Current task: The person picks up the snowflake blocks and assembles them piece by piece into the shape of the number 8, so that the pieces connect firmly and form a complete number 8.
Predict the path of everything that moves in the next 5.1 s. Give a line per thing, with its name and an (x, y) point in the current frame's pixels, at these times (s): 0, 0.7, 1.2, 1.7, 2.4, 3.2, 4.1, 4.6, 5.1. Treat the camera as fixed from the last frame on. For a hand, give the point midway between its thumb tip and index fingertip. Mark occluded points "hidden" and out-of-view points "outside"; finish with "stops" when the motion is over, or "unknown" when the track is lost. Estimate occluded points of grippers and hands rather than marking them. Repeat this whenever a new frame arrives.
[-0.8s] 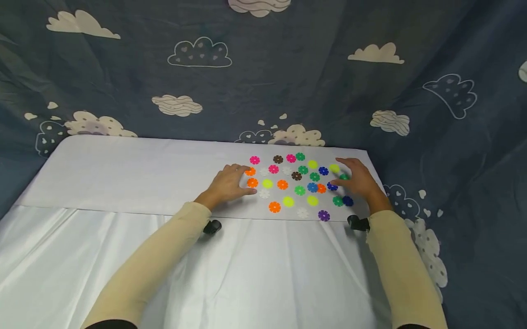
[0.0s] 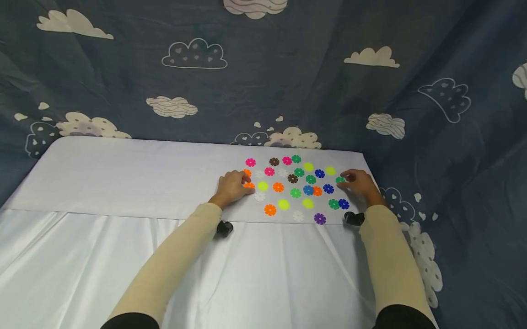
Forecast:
orange snowflake block: (249, 186) (251, 189) (226, 194) (196, 205) stops
green snowflake block: (341, 180) (341, 181) (342, 181) (342, 181) (340, 180) (261, 182) (202, 197) (199, 199) (198, 200)
left hand: (260, 187) (258, 188) (235, 192) (206, 201) stops
right hand: (346, 180) (346, 181) (346, 181) (346, 181) (345, 180) (270, 181) (213, 195) (209, 196) (209, 197)

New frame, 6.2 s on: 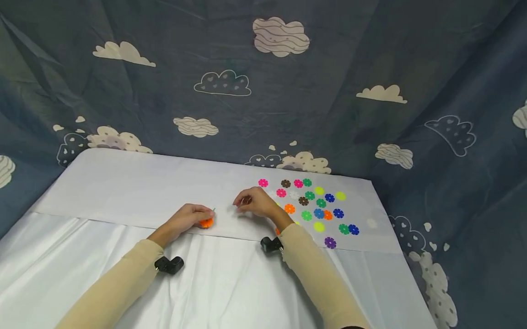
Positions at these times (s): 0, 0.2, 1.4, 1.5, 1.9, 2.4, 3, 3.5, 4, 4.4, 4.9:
white snowflake block: hidden hidden (270, 216) (268, 216) (246, 207) (219, 199) (212, 202) stops
right hand: (244, 208) (263, 210) (278, 215) (276, 214) (253, 205) (227, 197) (221, 199) stops

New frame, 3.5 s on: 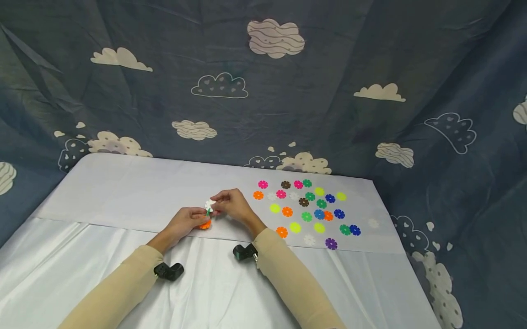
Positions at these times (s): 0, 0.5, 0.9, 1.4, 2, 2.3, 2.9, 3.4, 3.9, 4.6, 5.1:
orange snowflake block: (282, 232) (282, 232) (282, 232) (282, 232) (282, 232) (282, 232) (277, 231) (255, 220) (236, 210) (223, 202) (222, 204)
right hand: (220, 203) (220, 202) (221, 202) (222, 204) (275, 220) (289, 229) (285, 229) (264, 218) (245, 209) (234, 200) (232, 202)

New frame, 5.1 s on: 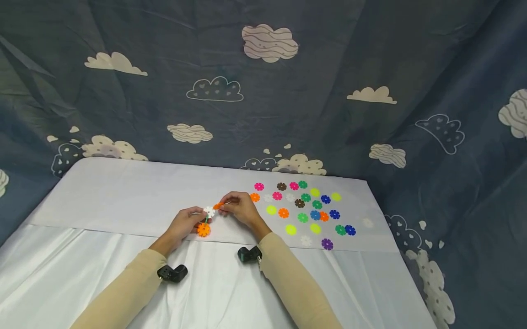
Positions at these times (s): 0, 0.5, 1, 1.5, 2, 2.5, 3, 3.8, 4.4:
orange snowflake block: (203, 230) (203, 230) (203, 231) (204, 232) (212, 238) (216, 239) (217, 232) (220, 230) (224, 228)
green snowflake block: (207, 220) (206, 220) (205, 221) (206, 222) (211, 229) (213, 230) (213, 225) (216, 223) (217, 223)
white snowflake block: (209, 212) (209, 213) (208, 213) (209, 213) (213, 221) (211, 223) (210, 218) stops
orange snowflake block: (283, 214) (283, 214) (283, 214) (283, 214) (283, 214) (283, 214) (283, 214) (283, 214) (274, 202)
right hand: (229, 205) (227, 206) (226, 206) (225, 206) (226, 209) (233, 207) (280, 207) (290, 213) (281, 203)

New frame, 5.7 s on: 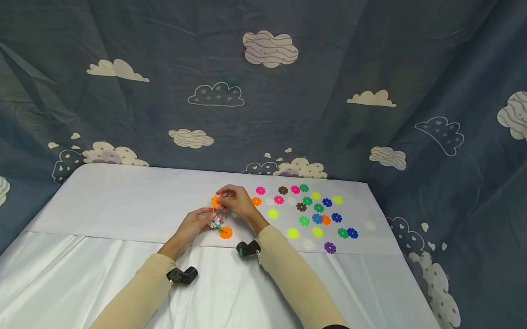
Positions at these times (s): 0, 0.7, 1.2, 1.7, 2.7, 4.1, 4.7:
orange snowflake block: (217, 201) (214, 204) (213, 208) stops
yellow snowflake block: (273, 214) (273, 214) (273, 214) (273, 214) hidden (262, 212) (238, 205)
right hand: (225, 197) (223, 201) (222, 202) (226, 204) (268, 210) (269, 210) (246, 202)

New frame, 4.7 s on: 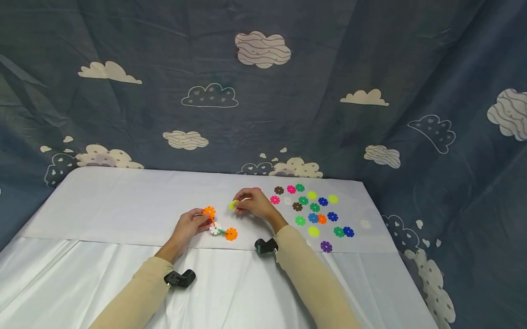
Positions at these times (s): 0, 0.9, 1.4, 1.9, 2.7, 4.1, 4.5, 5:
orange snowflake block: (231, 234) (231, 234) (231, 234) (233, 234) (231, 237) (244, 227) stops
green snowflake block: (222, 231) (222, 233) (223, 232) (224, 232) (222, 235) (235, 229) stops
white snowflake block: (215, 228) (215, 229) (216, 229) (216, 229) (214, 232) (227, 232) stops
orange snowflake block: (212, 220) (212, 220) (213, 220) (213, 221) (211, 224) (221, 227) stops
orange snowflake block: (209, 213) (209, 213) (209, 213) (209, 214) (209, 215) (214, 223) stops
yellow snowflake block: (234, 206) (213, 204) (213, 205) (211, 205) (210, 207) (211, 213) stops
right hand: (241, 203) (222, 199) (219, 200) (219, 200) (218, 202) (246, 198) (258, 202) (259, 201)

